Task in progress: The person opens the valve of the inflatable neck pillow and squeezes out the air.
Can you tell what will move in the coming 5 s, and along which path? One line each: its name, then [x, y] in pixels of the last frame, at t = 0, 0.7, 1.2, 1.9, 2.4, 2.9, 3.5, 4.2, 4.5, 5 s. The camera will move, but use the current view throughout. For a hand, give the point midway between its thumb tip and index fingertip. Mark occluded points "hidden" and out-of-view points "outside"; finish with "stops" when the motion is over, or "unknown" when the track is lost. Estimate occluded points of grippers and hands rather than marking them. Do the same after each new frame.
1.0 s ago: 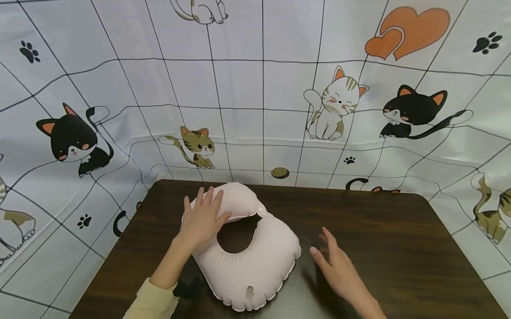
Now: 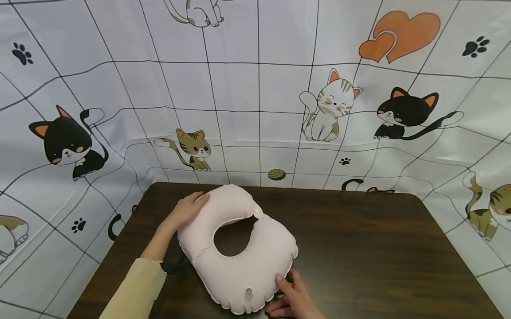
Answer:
pink inflatable neck pillow: [211, 255] [216, 258] [226, 259] [252, 262] [265, 258] [275, 255] stops
left hand: [203, 193] [202, 200] [201, 205] [207, 215] [214, 221] [221, 222] [229, 211] [250, 213] [250, 213] unknown
right hand: [276, 270] [283, 263] [294, 251] [313, 236] [323, 229] [332, 226] [338, 230] [327, 239] stops

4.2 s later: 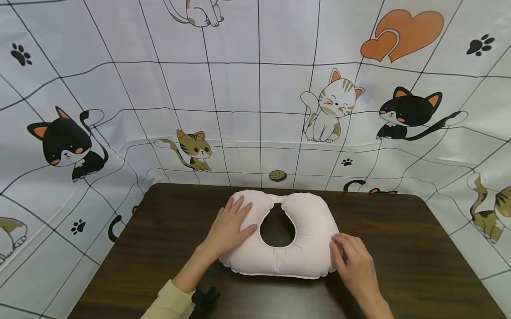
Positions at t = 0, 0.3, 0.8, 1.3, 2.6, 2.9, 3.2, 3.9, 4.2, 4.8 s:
right hand: [329, 240] [332, 242] [333, 240] [334, 235] [298, 194] [293, 196] [291, 200] [289, 202] [293, 199] [293, 207]

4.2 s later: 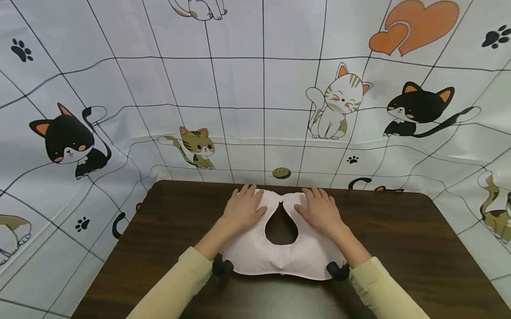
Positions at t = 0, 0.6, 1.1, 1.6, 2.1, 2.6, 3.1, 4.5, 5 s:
left hand: [261, 199] [259, 205] [260, 209] [258, 208] [255, 209] [253, 213] [253, 215] [253, 224] [252, 224]
right hand: [297, 197] [297, 205] [299, 210] [299, 210] [303, 212] [303, 215] [303, 217] [309, 221] [309, 221]

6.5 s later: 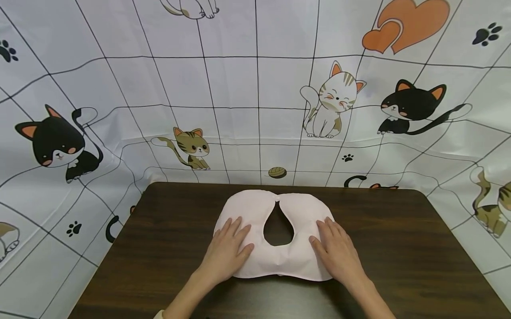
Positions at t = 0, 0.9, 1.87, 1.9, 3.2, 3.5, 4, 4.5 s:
right hand: [311, 228] [309, 238] [306, 238] [306, 238] [302, 256] [295, 254] [283, 265] [281, 268]

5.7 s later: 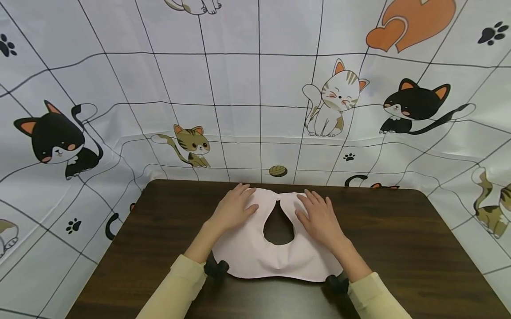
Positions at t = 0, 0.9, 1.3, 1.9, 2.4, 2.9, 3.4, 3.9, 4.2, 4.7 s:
left hand: [253, 198] [262, 201] [262, 203] [261, 200] [257, 207] [258, 212] [255, 213] [253, 215] [253, 217] [255, 222]
right hand: [294, 203] [293, 203] [293, 204] [297, 204] [298, 211] [293, 214] [295, 216] [294, 215] [293, 217] [293, 222]

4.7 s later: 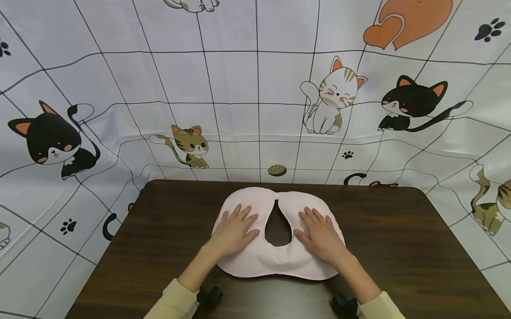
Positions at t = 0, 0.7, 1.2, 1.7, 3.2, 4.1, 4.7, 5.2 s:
left hand: [255, 222] [254, 225] [254, 230] [253, 234] [258, 244] [256, 244] unknown

